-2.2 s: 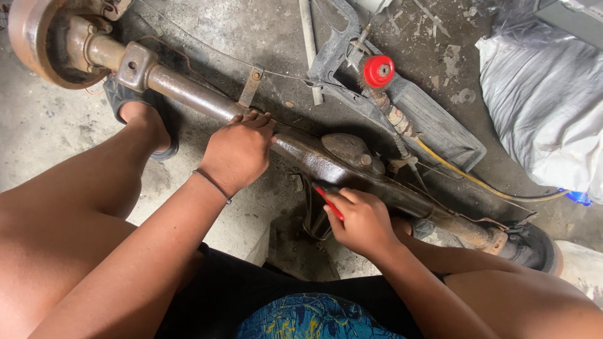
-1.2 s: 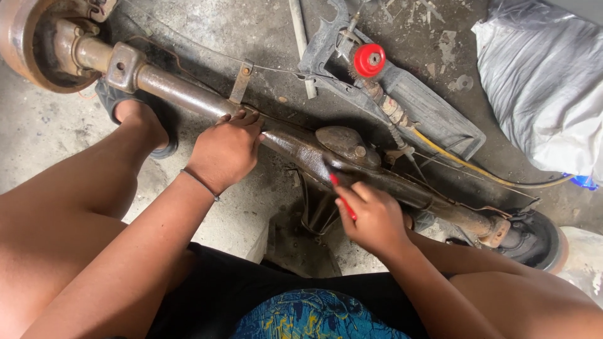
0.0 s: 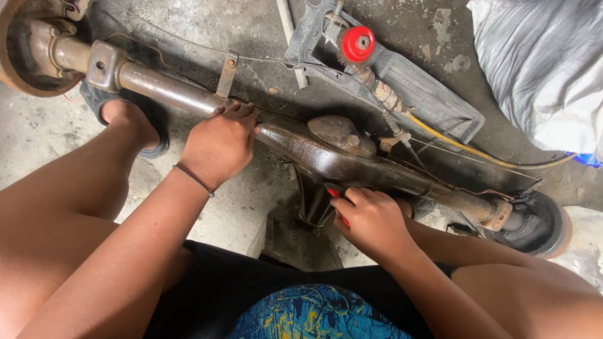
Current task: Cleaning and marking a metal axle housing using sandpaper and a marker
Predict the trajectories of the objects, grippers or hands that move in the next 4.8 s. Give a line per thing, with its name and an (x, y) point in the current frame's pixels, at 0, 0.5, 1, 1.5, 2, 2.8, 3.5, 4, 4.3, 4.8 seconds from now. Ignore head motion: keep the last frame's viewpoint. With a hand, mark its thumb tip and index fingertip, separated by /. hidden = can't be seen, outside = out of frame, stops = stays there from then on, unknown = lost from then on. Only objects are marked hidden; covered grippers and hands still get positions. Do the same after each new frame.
red-handled brush: (337, 202) (350, 204) (346, 185) (343, 197) (342, 212) (377, 195) (401, 189) (397, 194) (359, 221) (366, 215)
left hand: (257, 128)/(255, 124) (264, 126)/(263, 121) (252, 130)/(250, 129) (251, 129)/(251, 126) (258, 127)/(258, 123) (267, 128)/(264, 124) (270, 127)/(270, 119) (277, 125)/(276, 119) stops
right hand: (340, 211)/(340, 209) (351, 212)/(354, 213) (350, 196)/(345, 186) (345, 205)/(341, 197) (343, 220)/(338, 209) (372, 202)/(373, 193) (397, 193)/(399, 185) (393, 202)/(394, 192) (357, 224)/(352, 216) (365, 219)/(362, 212)

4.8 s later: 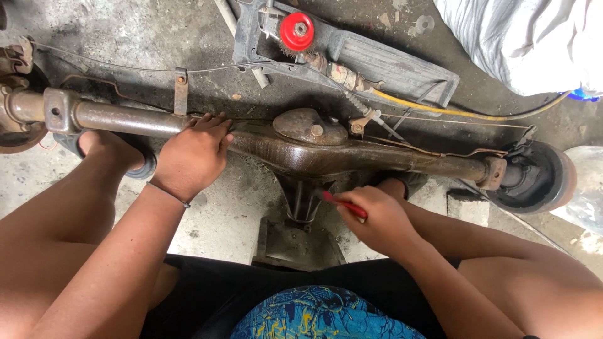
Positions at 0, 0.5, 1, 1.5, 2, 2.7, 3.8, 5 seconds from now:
red-handled brush: (340, 202) (330, 201) (319, 198) (319, 189) (312, 187) (288, 199) (277, 163) (266, 140)
left hand: (233, 132)/(232, 125) (221, 135)/(219, 130) (211, 137)/(209, 134) (210, 138)/(208, 135) (204, 138)/(205, 135) (197, 141)/(200, 139) (204, 135)/(208, 126) (197, 135)/(201, 128)
right hand: (339, 207)/(337, 201) (329, 209)/(326, 202) (320, 208)/(318, 200) (320, 202)/(319, 193) (313, 199)/(309, 188) (289, 205)/(288, 197) (279, 173)/(278, 165) (269, 152)/(266, 140)

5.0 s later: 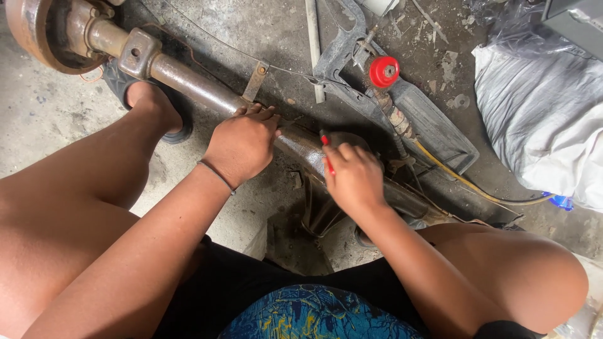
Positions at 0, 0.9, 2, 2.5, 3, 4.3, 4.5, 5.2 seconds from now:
red-handled brush: (327, 152) (312, 147) (303, 134) (291, 136) (287, 133) (266, 161) (276, 129) (278, 119)
left hand: (279, 126)/(278, 120) (275, 125)/(274, 119) (261, 126)/(259, 121) (255, 124)/(255, 117) (252, 124)/(253, 117) (241, 123)/(245, 113) stops
right hand: (326, 163)/(326, 151) (312, 157)/(310, 145) (302, 143)/(302, 131) (290, 144)/(290, 133) (286, 140)/(283, 132) (256, 164)/(252, 155) (272, 135)/(270, 127) (275, 126)/(270, 117)

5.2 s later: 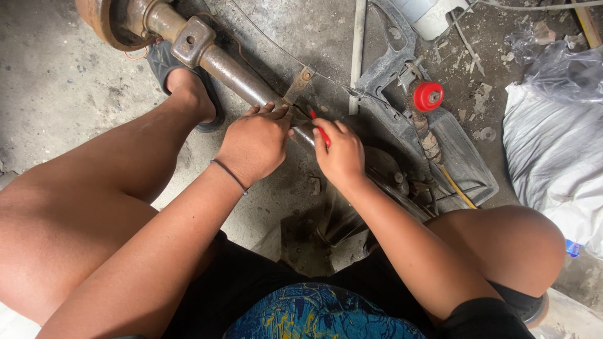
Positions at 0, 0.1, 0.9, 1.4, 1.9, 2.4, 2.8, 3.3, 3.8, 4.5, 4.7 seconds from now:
red-handled brush: (319, 127) (321, 128) (329, 122) (344, 121) (336, 114) (341, 128) (380, 146) (434, 181) (436, 209) (425, 229) (444, 234)
left hand: (290, 125)/(293, 117) (291, 124)/(293, 116) (294, 124)/(292, 116) (293, 125)/(291, 116) (294, 124)/(291, 116) (298, 126)/(297, 116) (302, 129)/(300, 120) (319, 133)/(319, 126) (349, 145)/(344, 135) (353, 163)/(357, 147) (348, 166)/(356, 151)
right hand: (316, 133)/(312, 124) (318, 131)/(315, 121) (324, 121)/(324, 118) (343, 117)/(346, 121) (336, 111)/(335, 111) (339, 126)/(337, 129) (377, 146)/(381, 148) (426, 182)/(428, 186) (439, 210)/(433, 205) (433, 232)/(425, 223) (449, 234)/(441, 229)

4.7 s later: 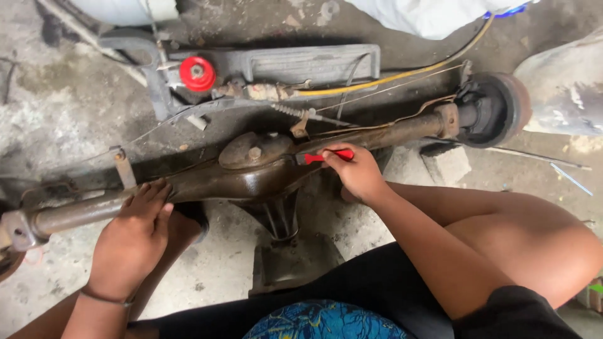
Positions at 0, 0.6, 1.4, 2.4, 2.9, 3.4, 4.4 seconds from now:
red-handled brush: (325, 156) (374, 138) (327, 130) (356, 121) (379, 130) (396, 132) (382, 144)
left hand: (168, 209)/(170, 187) (180, 193)/(181, 172) (185, 194)/(185, 183) (188, 199)/(188, 179) (203, 179)/(202, 168) (207, 170)/(205, 160) (209, 165)/(206, 155)
right hand: (325, 153)/(321, 154) (368, 135)/(369, 129) (329, 127)/(332, 125) (349, 122)/(359, 128) (373, 137)/(370, 134) (391, 141)/(388, 136) (379, 152)/(375, 144)

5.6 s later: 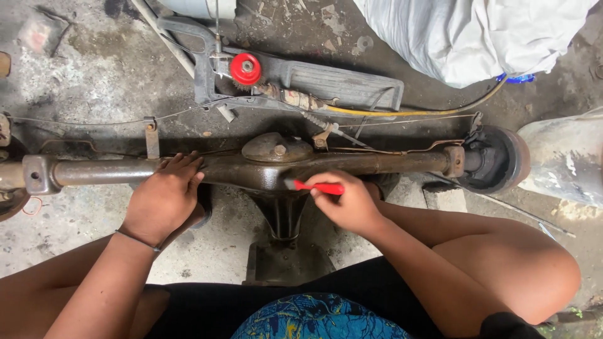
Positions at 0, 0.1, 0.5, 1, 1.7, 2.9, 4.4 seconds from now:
red-handled brush: (315, 186) (327, 174) (304, 191) (296, 195) (301, 200) (292, 229) (295, 222)
left hand: (204, 170)/(205, 160) (203, 174)/(203, 162) (200, 175)/(201, 164) (207, 175)/(210, 163) (214, 169)/(214, 163) (240, 167)/(233, 151) (212, 173)/(203, 157)
right hand: (314, 195)/(309, 188) (326, 181)/(321, 173) (304, 199)/(297, 192) (298, 201)/(289, 196) (298, 207)/(296, 200) (309, 233)/(300, 225) (307, 223)/(307, 224)

